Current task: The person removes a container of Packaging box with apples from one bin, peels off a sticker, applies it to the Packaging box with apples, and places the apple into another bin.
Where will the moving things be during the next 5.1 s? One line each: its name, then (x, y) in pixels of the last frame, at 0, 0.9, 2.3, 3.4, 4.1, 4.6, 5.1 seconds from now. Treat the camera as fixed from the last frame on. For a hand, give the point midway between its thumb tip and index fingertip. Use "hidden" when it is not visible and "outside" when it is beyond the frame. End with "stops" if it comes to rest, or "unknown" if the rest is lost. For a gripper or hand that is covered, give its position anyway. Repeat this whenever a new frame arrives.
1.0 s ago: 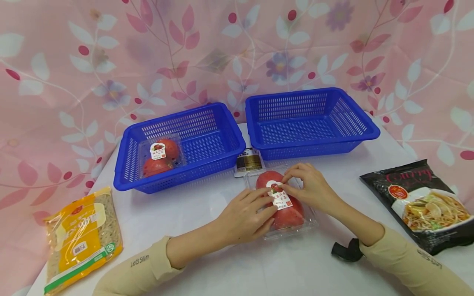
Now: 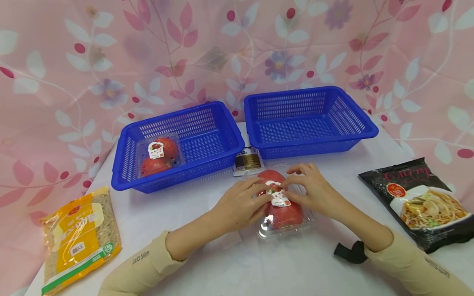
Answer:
clear plastic box of red apples: (280, 202) (280, 202) (280, 202) (280, 202) (277, 202) (272, 198) (270, 196)
left hand: (269, 202) (267, 205) (251, 200) (252, 193) (258, 194) (253, 193) (253, 193)
right hand: (282, 193) (286, 201) (287, 198) (289, 185) (287, 190) (283, 190) (282, 187)

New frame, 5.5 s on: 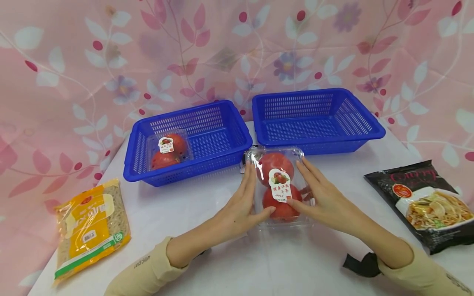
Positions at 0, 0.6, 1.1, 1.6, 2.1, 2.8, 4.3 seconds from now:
clear plastic box of red apples: (278, 187) (273, 184) (263, 180) (247, 167) (233, 156) (221, 140) (213, 127)
left hand: (262, 186) (261, 186) (251, 184) (235, 170) (223, 156) (213, 134) (204, 117)
right hand: (290, 181) (283, 182) (272, 176) (256, 164) (241, 151) (228, 133) (216, 114)

